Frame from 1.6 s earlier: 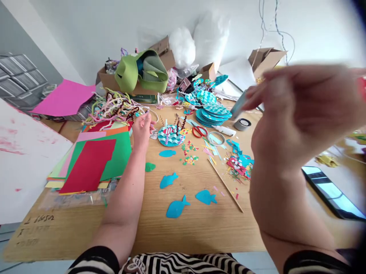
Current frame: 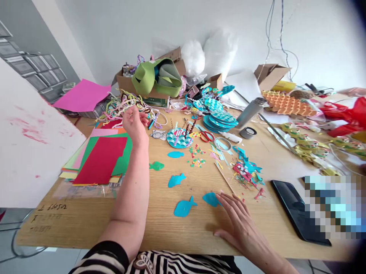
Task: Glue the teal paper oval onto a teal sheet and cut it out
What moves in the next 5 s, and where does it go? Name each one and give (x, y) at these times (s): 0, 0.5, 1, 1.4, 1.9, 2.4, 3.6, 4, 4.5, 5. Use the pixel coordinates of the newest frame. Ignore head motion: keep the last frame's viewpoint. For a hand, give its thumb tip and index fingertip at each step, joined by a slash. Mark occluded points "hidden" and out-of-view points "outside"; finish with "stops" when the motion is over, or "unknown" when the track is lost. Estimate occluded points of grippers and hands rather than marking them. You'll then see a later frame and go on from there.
teal paper fish with colored dots: (211, 199) (207, 166) (203, 136) (201, 115) (190, 125) (189, 127) stops
left hand: (135, 105)/(137, 108) (139, 105)/(139, 109) (172, 111)/(168, 109) (185, 107)/(187, 111) (189, 111)/(189, 112) (188, 111)/(189, 116) (191, 113)/(191, 115) (191, 114)/(191, 115) (188, 122)/(190, 114) (188, 127)/(191, 116)

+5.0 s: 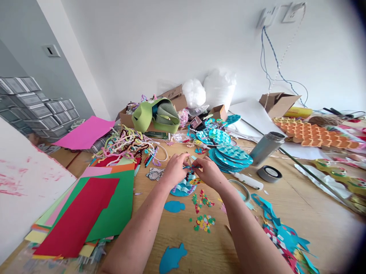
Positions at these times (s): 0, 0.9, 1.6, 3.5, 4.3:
teal paper fish with yellow stripes: (172, 257) (172, 257) (172, 257) (172, 257) outside
left hand: (188, 168)/(191, 155) (186, 168)/(191, 156) (185, 168)/(191, 155) outside outside

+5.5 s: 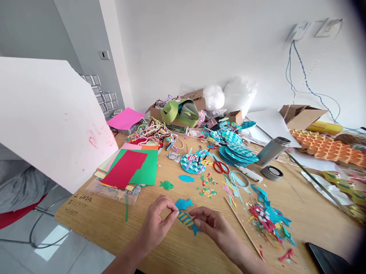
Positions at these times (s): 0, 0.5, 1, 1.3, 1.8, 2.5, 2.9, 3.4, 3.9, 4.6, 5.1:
teal paper fish with yellow stripes: (186, 220) (186, 194) (192, 161) (198, 138) (196, 141) (194, 140) (193, 148) (191, 150) stops
left hand: (177, 208)/(176, 212) (179, 187)/(177, 190) (180, 154)/(180, 154) (183, 147)/(184, 146) (192, 154)/(192, 146) (190, 153)/(192, 146) (189, 153)/(191, 147) (190, 153)/(192, 147) (189, 155)/(193, 148) (191, 151)/(193, 149) (192, 151)/(193, 149)
right hand: (194, 218)/(188, 215) (193, 188)/(193, 188) (197, 156)/(197, 160) (202, 135)/(201, 137) (200, 140)/(197, 141) (200, 139)/(197, 138) (197, 143)/(196, 146) (195, 147)/(194, 148) stops

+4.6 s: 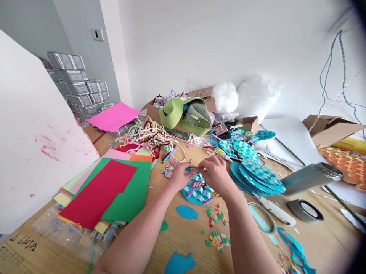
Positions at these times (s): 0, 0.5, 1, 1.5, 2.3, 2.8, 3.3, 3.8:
left hand: (195, 171)/(198, 168) (196, 172)/(198, 168) (196, 172)/(198, 171) (195, 173)/(194, 164) (194, 173)/(194, 159) stops
right hand: (201, 168)/(199, 170) (201, 168)/(199, 170) (202, 167)/(198, 171) (202, 167)/(198, 171) (197, 168)/(192, 169) (210, 160)/(206, 155) (221, 155)/(216, 152) (231, 154)/(226, 150)

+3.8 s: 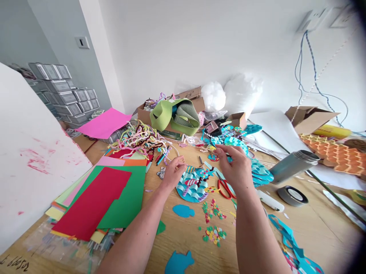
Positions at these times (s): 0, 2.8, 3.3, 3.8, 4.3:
small green paper fish: (161, 227) (154, 212) (164, 209) (166, 202) (168, 204)
left hand: (185, 166)/(185, 158) (154, 216)/(151, 199) (155, 210)/(159, 196) (158, 205)/(158, 193) (166, 203)/(160, 203)
right hand: (218, 150)/(214, 147) (310, 186)/(281, 180) (171, 208)/(168, 205) (174, 199)/(174, 201) (171, 201)/(172, 196)

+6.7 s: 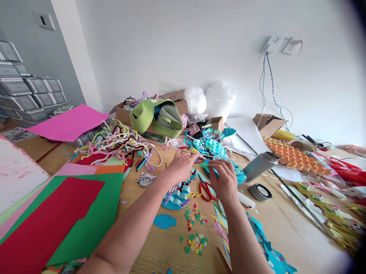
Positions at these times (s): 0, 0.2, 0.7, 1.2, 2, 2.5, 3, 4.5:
small green paper fish: (205, 164) (204, 167) (204, 168) (200, 171) (197, 173) stops
right hand: (211, 168)/(206, 167) (210, 169)/(206, 168) (208, 169)/(204, 171) (205, 172)/(202, 171) (203, 172)/(199, 174) (203, 172)/(200, 173) (203, 171)/(200, 172) (201, 174)/(198, 174)

